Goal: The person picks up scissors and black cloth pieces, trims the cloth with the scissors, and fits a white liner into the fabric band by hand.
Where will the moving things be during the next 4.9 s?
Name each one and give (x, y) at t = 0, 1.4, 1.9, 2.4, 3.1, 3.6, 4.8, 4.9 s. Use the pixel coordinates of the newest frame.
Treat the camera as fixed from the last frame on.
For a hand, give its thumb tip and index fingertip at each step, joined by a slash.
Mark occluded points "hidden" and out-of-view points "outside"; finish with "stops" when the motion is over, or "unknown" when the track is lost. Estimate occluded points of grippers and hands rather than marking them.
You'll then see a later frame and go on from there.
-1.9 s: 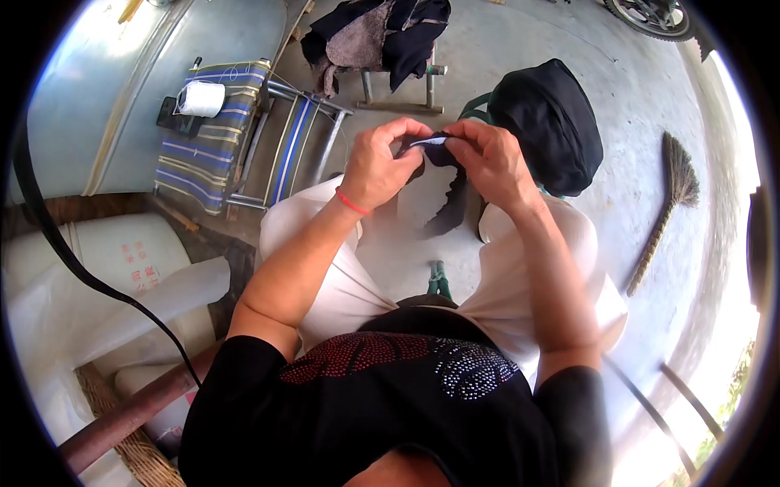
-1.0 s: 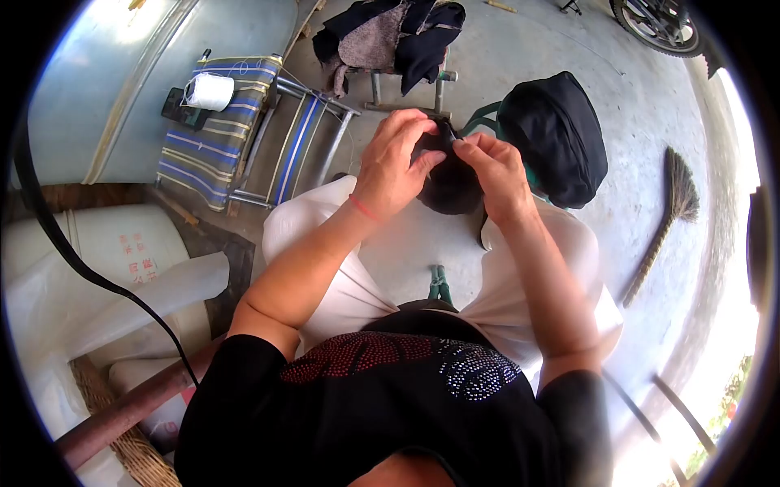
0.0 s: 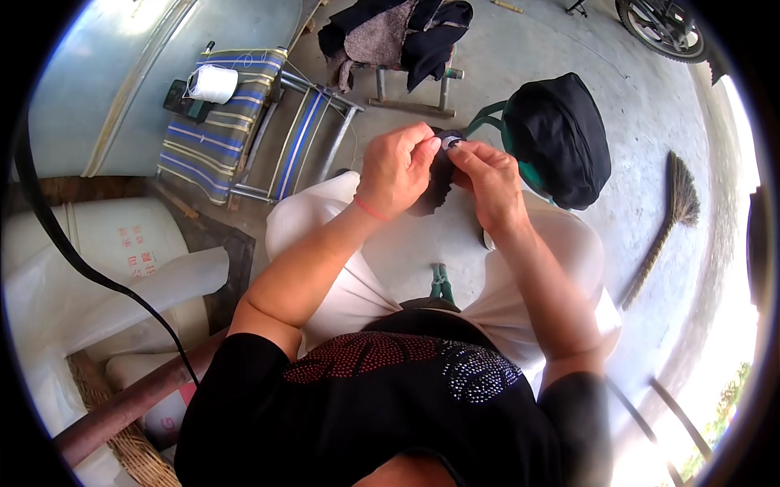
black cloth band with white liner: (440, 168) (437, 159) (447, 154) (450, 171) (463, 168) (475, 148) (414, 152) (406, 148)
left hand: (438, 140)/(428, 148) (449, 143)/(442, 115) (468, 175)/(460, 123) (458, 154)/(466, 131) (450, 150)/(458, 129) (460, 135)/(461, 119) (408, 118)/(413, 101) (396, 114)/(399, 97)
right hand: (454, 147)/(447, 151) (452, 152)/(447, 150) (457, 148)/(454, 159) (474, 135)/(461, 157) (657, 177)/(643, 162) (545, 280)/(551, 287) (633, 227)/(649, 208) (647, 240)/(661, 204)

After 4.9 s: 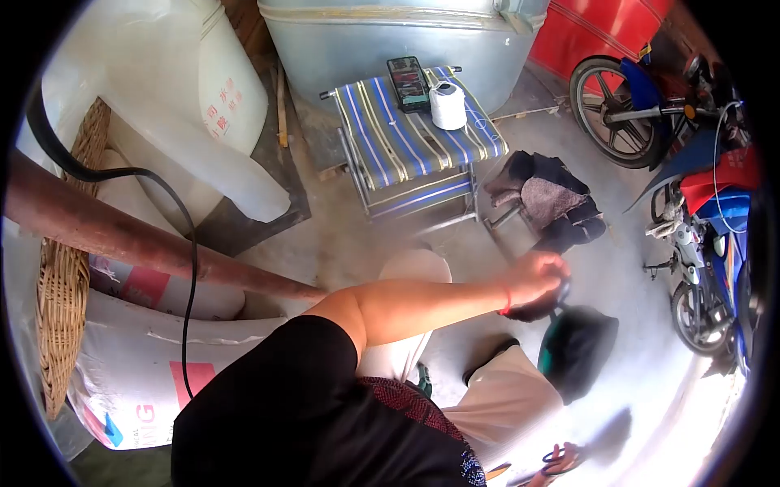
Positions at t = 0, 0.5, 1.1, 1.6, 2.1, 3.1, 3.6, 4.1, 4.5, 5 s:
black cloth band with white liner: (540, 304) (543, 254) (556, 261) (556, 262) (562, 273) (563, 273) (560, 310) (557, 327) (562, 299) (559, 269)
large black-handled scissors: (573, 457) (562, 307) (556, 323) (551, 323) (589, 322) (558, 322) (614, 336) (596, 326) (591, 329) (545, 333)
left hand: (554, 283)/(563, 277) (549, 241)/(557, 221) (564, 250)/(570, 232) (563, 252)/(569, 238) (568, 267)/(572, 237) (576, 290)/(581, 252) (565, 312)/(581, 270) (567, 333)/(584, 305) (572, 299)/(580, 272) (568, 262)/(569, 230)
right hand: (607, 432)/(619, 423) (590, 350)/(542, 302) (586, 351)/(536, 323) (573, 358)/(531, 322) (607, 359)/(568, 315) (591, 353)/(536, 322) (577, 335)/(603, 323) (567, 328)/(585, 322) (603, 353)/(570, 326) (575, 363)/(519, 339)

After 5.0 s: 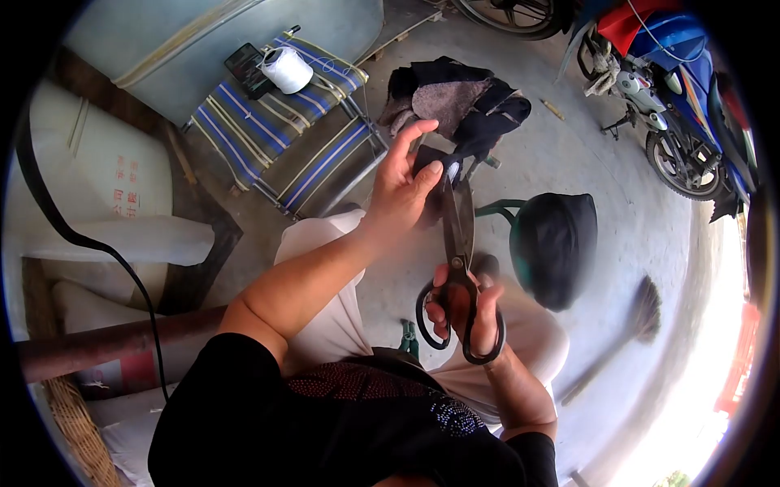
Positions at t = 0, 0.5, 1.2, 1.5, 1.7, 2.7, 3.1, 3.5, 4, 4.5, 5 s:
black cloth band with white liner: (441, 177) (439, 175) (446, 174) (452, 170) (456, 167) (450, 171) stops
left hand: (446, 164)/(435, 124) (444, 165)/(433, 124) (453, 171)/(443, 134) (457, 173)/(447, 135) (460, 187)/(461, 150) (449, 165)/(436, 125) (445, 168)/(434, 129) (443, 168)/(434, 130) (445, 169)/(437, 133) (453, 170)/(444, 137) (445, 169)/(435, 137)
right hand: (512, 289)/(433, 280) (509, 283)/(434, 281) (495, 298)/(433, 276) (502, 294)/(434, 276) (519, 288)/(446, 271) (516, 292)/(447, 276) (516, 290)/(444, 279) (513, 290)/(443, 284) (512, 290)/(445, 286) (499, 305)/(443, 283) (514, 302)/(444, 286)

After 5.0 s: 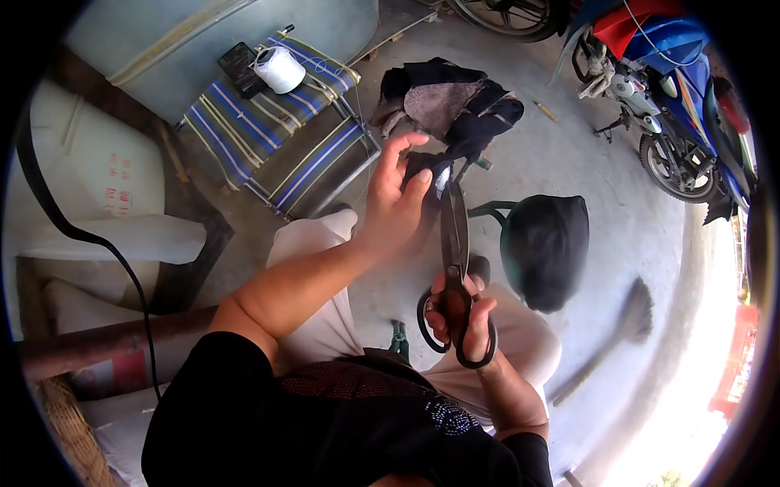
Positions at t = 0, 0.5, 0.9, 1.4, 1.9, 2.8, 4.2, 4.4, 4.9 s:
black cloth band with white liner: (434, 174) (435, 173) (434, 173) (435, 175) (436, 177) (440, 179) (437, 198) (439, 209) (458, 215)
large black-handled scissors: (455, 272) (452, 269) (450, 270) (450, 272) (448, 273) (458, 271) (533, 236) (574, 252) (556, 264)
left hand: (434, 171)/(424, 139) (434, 171)/(427, 138) (432, 173)/(426, 137) (433, 175)/(428, 138) (439, 175)/(430, 142) (438, 182)/(434, 141) (443, 179)/(436, 141) (450, 182)/(444, 148) (457, 200)/(467, 184)
right hand: (502, 305)/(432, 289) (501, 292)/(433, 287) (501, 292)/(432, 288) (500, 290)/(430, 287) (489, 305)/(431, 287) (508, 296)/(437, 286) (535, 239)/(512, 244) (563, 245)/(572, 252) (560, 264)/(580, 251)

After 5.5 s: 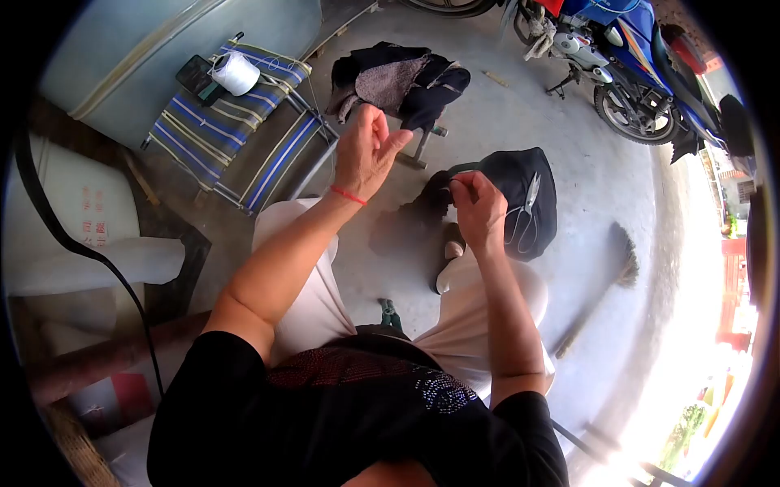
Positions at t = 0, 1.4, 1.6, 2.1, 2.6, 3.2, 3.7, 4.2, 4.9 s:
black cloth band with white liner: (427, 207) (437, 174) (440, 174) (446, 180) (437, 178) (441, 174) (435, 176) (438, 180) (442, 169)
left hand: (416, 137)/(392, 129) (434, 175)/(429, 175) (433, 176)/(427, 173) (444, 169)/(442, 181) (442, 179)/(432, 187) (445, 175)/(443, 188) (434, 167)/(439, 177) (435, 193)/(433, 190) (447, 181)/(434, 180)
right hand: (455, 183)/(457, 183) (445, 177)/(449, 188) (439, 179)/(449, 192) (460, 178)/(459, 208) (450, 179)/(452, 202) (452, 179)/(451, 204) (448, 178)/(449, 201) (444, 194)/(456, 194) (455, 180)/(463, 192)

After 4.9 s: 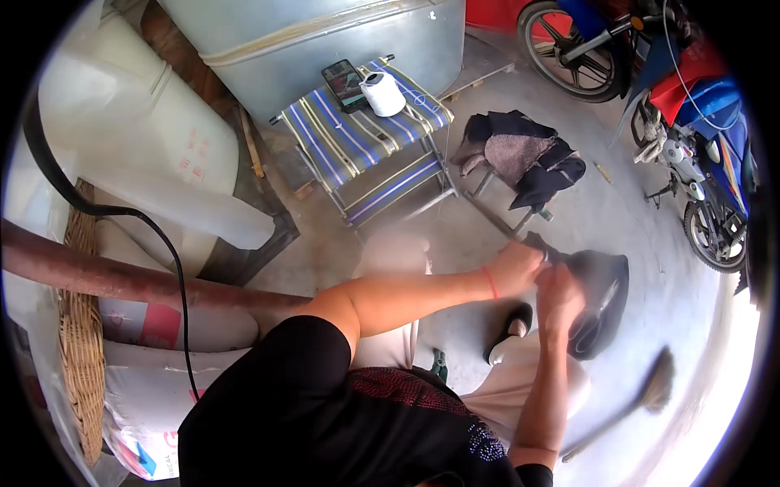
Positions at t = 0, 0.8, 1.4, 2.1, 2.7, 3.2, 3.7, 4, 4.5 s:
black cloth band with white liner: (545, 256) (533, 258) (535, 263) (510, 289) (506, 410) (475, 444) (476, 449) (477, 438) (485, 416)
left hand: (545, 268)/(534, 263) (534, 272)/(534, 277) (531, 270)/(521, 274) (523, 285)/(521, 291) (501, 397)/(518, 398) (481, 424)/(482, 429) (464, 436)/(454, 432) (465, 433)/(459, 428) (462, 456)/(463, 419)
right hand: (553, 270)/(555, 282) (541, 274)/(544, 286) (545, 276)/(546, 271) (518, 306)/(522, 297) (525, 413)/(530, 407) (488, 445)/(495, 438) (476, 460)/(487, 456) (471, 453)/(482, 445) (490, 444)/(494, 459)

